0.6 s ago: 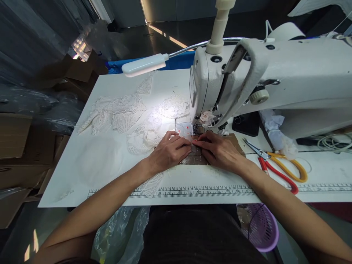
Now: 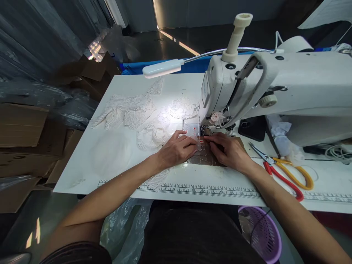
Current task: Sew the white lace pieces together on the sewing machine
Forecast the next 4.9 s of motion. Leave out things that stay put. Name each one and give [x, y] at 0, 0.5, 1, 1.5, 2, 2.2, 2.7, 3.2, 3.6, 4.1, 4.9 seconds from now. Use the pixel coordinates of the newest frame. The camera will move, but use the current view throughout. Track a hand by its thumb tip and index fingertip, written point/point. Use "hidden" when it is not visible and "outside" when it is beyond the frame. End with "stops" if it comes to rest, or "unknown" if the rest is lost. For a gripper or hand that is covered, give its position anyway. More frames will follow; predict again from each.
sheer white fabric piece: [199, 150] [198, 152] [196, 148] [194, 147] [194, 147] [194, 148] [194, 148] [195, 149] [195, 149] [196, 146] [196, 144]
left hand: [196, 149]/[197, 150] [197, 152]/[197, 151] [196, 144]/[195, 141] [198, 139]/[199, 134] [198, 137]/[199, 132] [197, 137]/[200, 132] [198, 138]/[199, 133] [200, 138]/[195, 134] [200, 139]/[197, 134] [198, 139]/[198, 140] [199, 135]/[197, 134]
right hand: [211, 145]/[202, 137] [209, 155]/[198, 150] [209, 155]/[198, 151] [208, 152]/[199, 146] [208, 152]/[200, 144] [209, 152]/[200, 144] [208, 151]/[200, 144] [207, 152]/[199, 144] [208, 152]/[199, 144] [208, 151]/[200, 144] [210, 145]/[204, 136]

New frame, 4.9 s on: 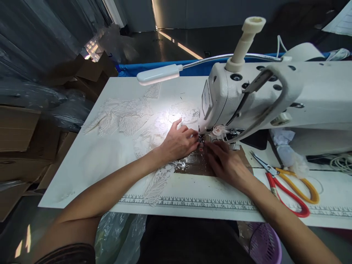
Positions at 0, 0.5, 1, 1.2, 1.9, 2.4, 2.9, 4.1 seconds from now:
left hand: [199, 143]/[196, 142] [197, 146]/[199, 144] [200, 145]/[198, 146] [198, 144]/[197, 145] [200, 144]/[197, 144] [199, 145]/[194, 146] [197, 150]/[198, 149] [196, 149]/[195, 151]
right hand: [210, 155]/[204, 144] [218, 149]/[215, 147] [213, 149]/[210, 148] [214, 150]/[210, 148] [214, 151]/[209, 150] [209, 152]/[202, 144] [217, 145]/[211, 142] [207, 158]/[200, 148]

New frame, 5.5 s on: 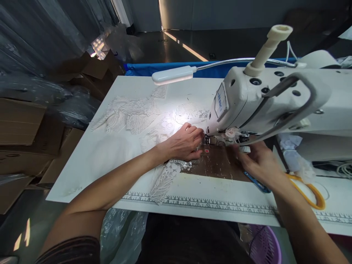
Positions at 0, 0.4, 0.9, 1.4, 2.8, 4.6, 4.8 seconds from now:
sheer white fabric piece: [195, 158] [196, 155] [188, 149] [187, 155] [184, 207] [213, 198] [237, 209]
blue thread snips: [255, 181] [250, 176] [246, 175] [208, 153] [222, 214] [264, 231] outside
left hand: [204, 151]/[200, 142] [205, 154]/[199, 136] [196, 138]/[194, 135] [193, 143]/[193, 142] [199, 209]/[192, 185] [241, 211]/[246, 173] [229, 195]/[231, 170]

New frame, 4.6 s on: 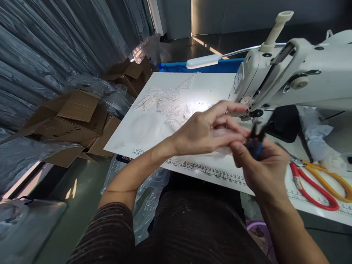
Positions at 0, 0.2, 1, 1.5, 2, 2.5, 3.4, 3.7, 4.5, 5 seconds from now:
sheer white fabric piece: [223, 141] [241, 149] [207, 207] [161, 187] [139, 168] [165, 192] [179, 226] [174, 231] [178, 226] [172, 227]
blue thread snips: [255, 143] [317, 164] [240, 202] [206, 180] [170, 158] [194, 179] [204, 220] [218, 218] [208, 216] [208, 213]
left hand: [242, 142]/[249, 116] [234, 131]/[239, 119] [198, 206]/[196, 204] [171, 178]/[165, 172] [146, 168]/[147, 167] [178, 192]/[167, 192] [196, 230]/[195, 202] [193, 233]/[192, 217] [194, 230]/[191, 212] [189, 234]/[185, 219]
right hand: [233, 146]/[235, 134] [273, 154]/[272, 151] [222, 202]/[216, 178] [192, 182]/[190, 177] [159, 161]/[162, 160] [178, 186]/[183, 186] [208, 214]/[194, 210] [210, 215]/[205, 216] [202, 222]/[203, 228] [198, 224]/[199, 223]

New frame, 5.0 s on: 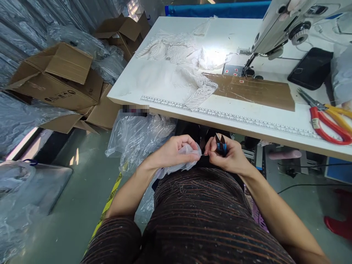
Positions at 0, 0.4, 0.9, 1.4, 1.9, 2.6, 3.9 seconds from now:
sheer white fabric piece: [184, 158] [182, 155] [181, 153] [179, 154] [181, 149] [187, 149] [202, 154]
blue thread snips: [221, 145] [212, 158] [211, 136] [211, 123] [219, 115] [211, 128] [223, 146]
left hand: [202, 160]/[196, 153] [196, 159]/[192, 153] [199, 154]/[192, 147] [199, 156]/[190, 148] [197, 148]/[188, 138] [201, 150]/[194, 144] [206, 139]/[195, 131]
right hand: [209, 157]/[212, 153] [212, 165]/[207, 165] [205, 139]/[201, 141] [200, 127]/[199, 129] [207, 118]/[202, 118] [196, 133]/[189, 131] [208, 148]/[206, 151]

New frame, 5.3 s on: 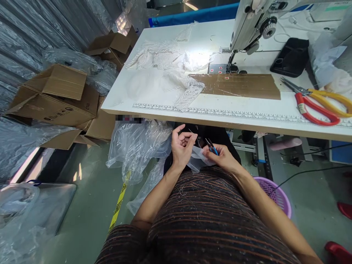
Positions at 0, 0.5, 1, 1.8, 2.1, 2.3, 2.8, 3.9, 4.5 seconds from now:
sheer white fabric piece: [198, 158] [202, 145] [194, 156] [194, 146] [192, 147] [192, 152] [192, 165] [202, 155] [198, 154]
blue thread snips: [212, 148] [221, 152] [214, 158] [265, 102] stops
left hand: [198, 136]/[185, 126] [204, 160]/[198, 143] [199, 139]/[188, 125] [209, 147]/[204, 123] [207, 148]/[203, 123] [202, 151]/[201, 129] [197, 161]/[197, 165] [206, 146]/[206, 148] [210, 147]/[208, 149]
right hand: [202, 151]/[202, 156] [212, 150]/[208, 147] [204, 158]/[203, 155] [210, 143]/[205, 142] [209, 140]/[210, 146] [217, 134]/[217, 140] [218, 156]/[220, 156] [208, 151]/[207, 150] [208, 147]/[209, 146]

